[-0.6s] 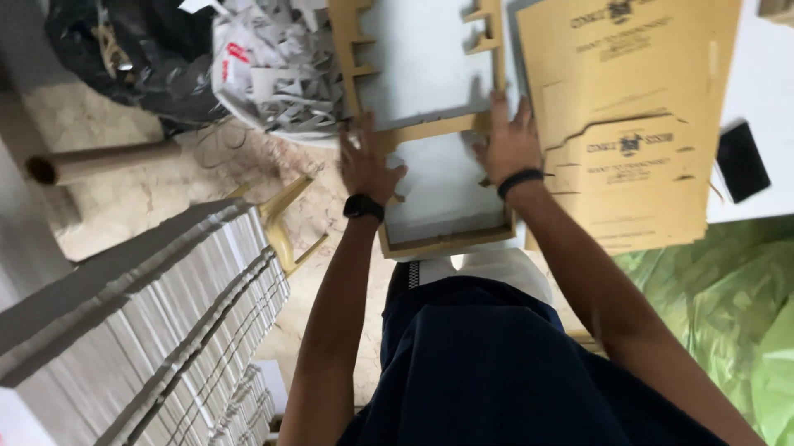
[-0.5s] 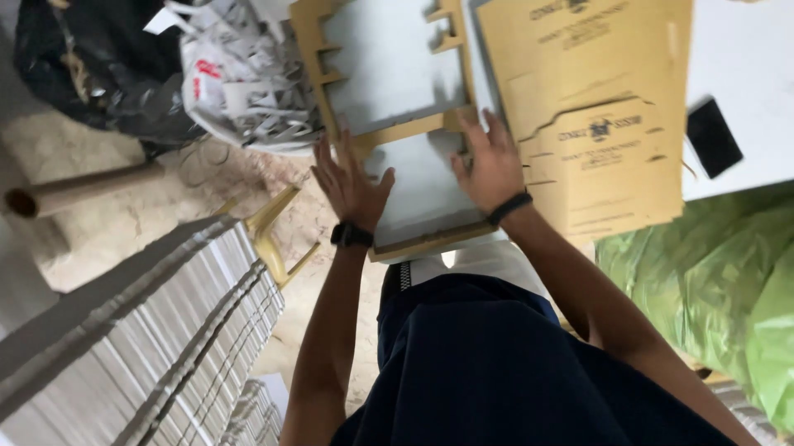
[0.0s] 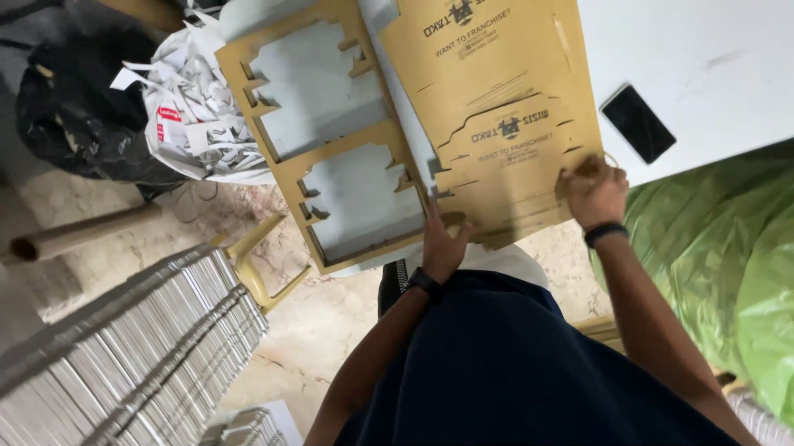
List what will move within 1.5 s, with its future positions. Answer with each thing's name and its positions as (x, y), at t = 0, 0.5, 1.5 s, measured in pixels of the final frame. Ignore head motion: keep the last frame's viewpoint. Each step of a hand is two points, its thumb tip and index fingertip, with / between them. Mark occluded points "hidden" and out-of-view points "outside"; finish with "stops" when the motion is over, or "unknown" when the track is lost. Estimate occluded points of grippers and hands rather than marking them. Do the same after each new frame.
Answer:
stack of printed die-cut cardboard box blanks: (515, 170) (512, 183) (568, 151)
left hand: (476, 223)/(432, 197) (482, 211)/(449, 212) (523, 206)/(501, 177)
right hand: (565, 176)/(593, 159) (548, 195)/(573, 171) (611, 171)/(613, 150)

